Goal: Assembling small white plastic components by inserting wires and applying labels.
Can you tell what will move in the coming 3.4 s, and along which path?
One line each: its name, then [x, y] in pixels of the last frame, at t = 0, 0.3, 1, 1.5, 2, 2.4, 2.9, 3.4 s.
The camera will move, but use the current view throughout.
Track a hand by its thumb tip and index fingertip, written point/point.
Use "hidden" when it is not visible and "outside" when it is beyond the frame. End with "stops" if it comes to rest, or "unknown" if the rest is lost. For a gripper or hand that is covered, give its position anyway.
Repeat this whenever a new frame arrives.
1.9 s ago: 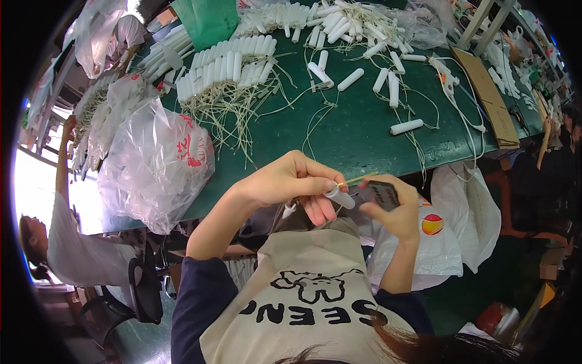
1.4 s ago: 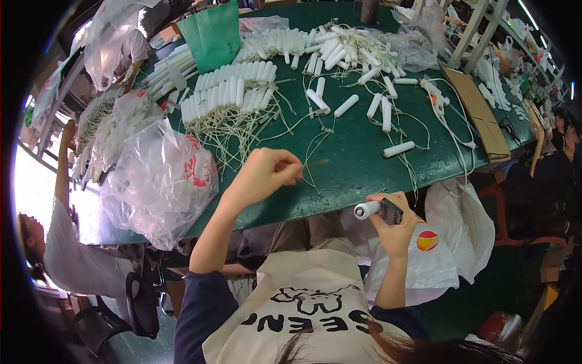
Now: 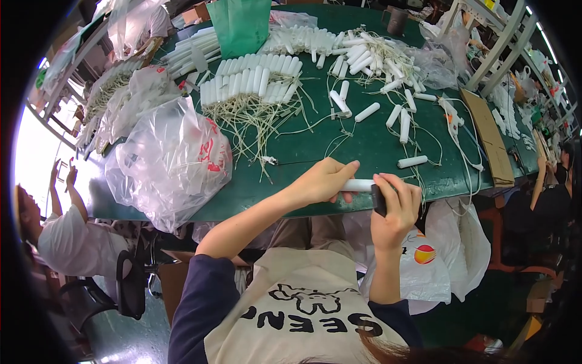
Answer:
white plastic candle tube: [358, 186] [359, 182] [334, 187] [264, 67] [269, 74] [273, 79] [277, 86] [277, 86]
small remote control: [378, 200] [389, 198] [358, 221] [390, 210] [398, 205] [389, 210] [372, 249] hidden
pair of gold batteries: hidden [339, 171] [317, 196] hidden hidden hidden hidden hidden
left hand: [356, 162]/[352, 191] [346, 153]/[346, 180] [337, 202]/[339, 193] [273, 75]/[254, 83] [278, 87]/[259, 86] [271, 85]/[259, 87] [300, 130]/[280, 137] [251, 264]/[254, 271]
right hand: [380, 192]/[380, 178] [384, 190]/[387, 177] [334, 218]/[348, 201] [380, 199]/[383, 194] [389, 198]/[393, 193] [381, 205]/[386, 201] [364, 246]/[366, 243] [353, 282]/[357, 285]

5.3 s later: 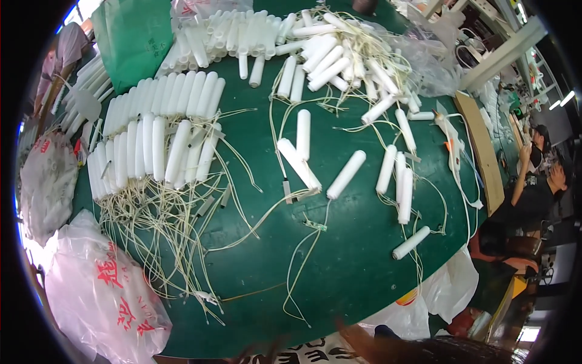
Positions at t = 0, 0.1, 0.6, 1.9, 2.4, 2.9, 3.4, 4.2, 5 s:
small remote control: hidden hidden hidden [273, 311] [282, 307] [281, 308] [286, 305] [287, 313] [276, 309]
pair of gold batteries: hidden hidden hidden [241, 317] [254, 312] [254, 310] [260, 306] [261, 318] hidden
left hand: [225, 305]/[222, 311] [224, 308]/[221, 313] [221, 303]/[217, 306] [261, 305]/[256, 308] [275, 301]/[264, 302] [275, 301]/[263, 304] [282, 298]/[267, 298] [285, 307]/[270, 310] [275, 310]/[265, 306]
right hand: [329, 304]/[325, 309] [335, 304]/[326, 309] [343, 324]/[345, 321] [482, 202]/[485, 197] [468, 210]/[470, 202] [481, 201]/[483, 198] [573, 170]/[569, 162] [502, 62]/[510, 67] [485, 17]/[481, 19]

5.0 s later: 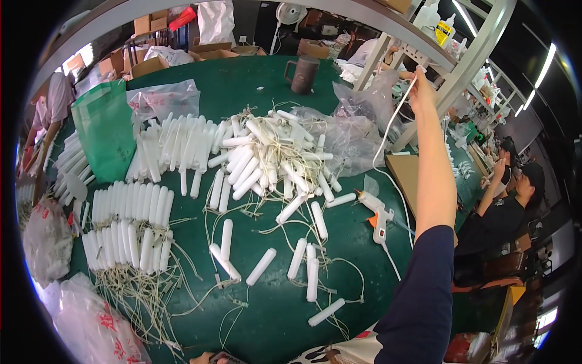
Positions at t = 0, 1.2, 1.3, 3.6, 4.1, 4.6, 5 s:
small remote control: [227, 359] [236, 352] [236, 352] [242, 352] outside outside outside
pair of gold batteries: hidden [219, 350] [221, 351] hidden hidden outside outside
left hand: [226, 359]/[219, 356] [233, 347]/[225, 345] [232, 348]/[225, 346] [240, 347]/[231, 344] unknown
right hand: [416, 70]/[413, 73] [437, 136]/[424, 133] [438, 153]/[423, 149] unknown

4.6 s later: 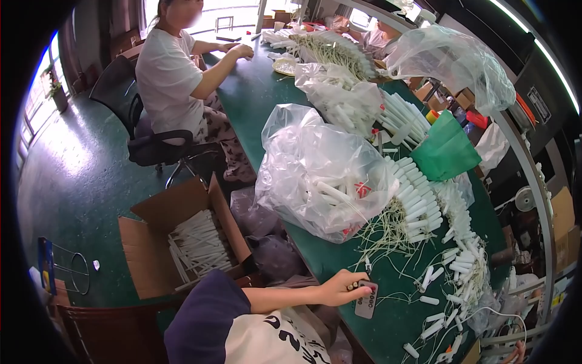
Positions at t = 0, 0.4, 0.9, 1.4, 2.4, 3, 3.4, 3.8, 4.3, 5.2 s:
small remote control: [366, 299] [368, 299] [362, 297] [356, 287] [342, 284] [329, 278] [328, 280] [314, 275] [313, 277] [321, 277]
pair of gold batteries: [353, 286] [356, 286] [351, 284] [343, 272] hidden hidden hidden hidden hidden hidden
left hand: [369, 290]/[366, 289] [372, 291]/[366, 292] [368, 288]/[364, 290] [361, 271]/[356, 276] [350, 272]/[339, 279] [338, 263]/[328, 269] [337, 264]/[327, 271] [320, 268]/[321, 261] [321, 272]/[316, 262] [328, 290]/[321, 263]

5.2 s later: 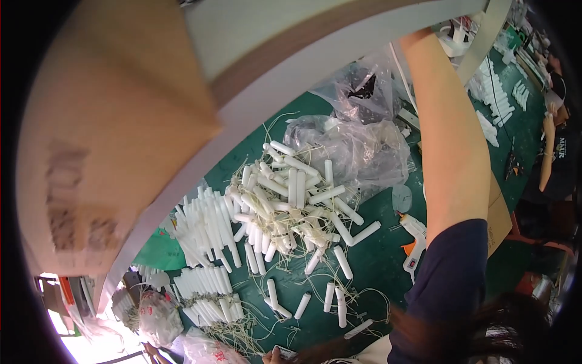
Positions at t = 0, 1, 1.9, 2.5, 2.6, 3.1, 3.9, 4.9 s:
small remote control: [286, 353] [293, 336] [295, 334] [295, 333] [294, 333] [292, 335] [296, 333] [292, 336]
white hot glue gun with power cord: [416, 237] [416, 237] [413, 226] [437, 253] [440, 255] [432, 305] [481, 286] [445, 241]
left hand: [294, 354]/[278, 345] [282, 337]/[285, 344] stops
right hand: outside [411, 267]/[417, 264] [413, 235]/[417, 228] [432, 256]/[431, 252] [434, 257]/[432, 255] [442, 293]/[427, 288] [459, 277]/[460, 270] [436, 244]/[445, 237]

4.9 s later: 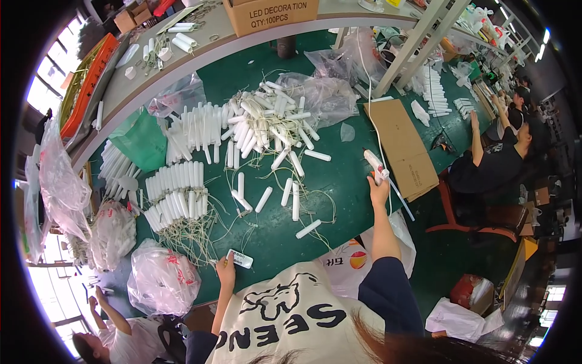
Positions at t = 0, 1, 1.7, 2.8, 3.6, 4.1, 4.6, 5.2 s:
white plastic candle tube with wires: [308, 228] [308, 228] [306, 231] [390, 301] [332, 203] [332, 217] [329, 228] hidden
pair of gold batteries: hidden hidden [240, 260] hidden hidden hidden [288, 227] [287, 223]
left hand: [231, 253]/[235, 262] [239, 251]/[238, 258] [245, 255]/[238, 251] [259, 264]/[251, 253] [301, 214]/[304, 204] [310, 220]/[311, 215] [301, 232]/[303, 226] [303, 228]/[306, 219]
right hand: [370, 178]/[378, 176] [362, 214]/[365, 208] [313, 231]/[309, 224] [383, 304]/[391, 285] [336, 209]/[339, 202] [335, 220]/[339, 214] [310, 234]/[311, 232] [313, 226]/[313, 224]

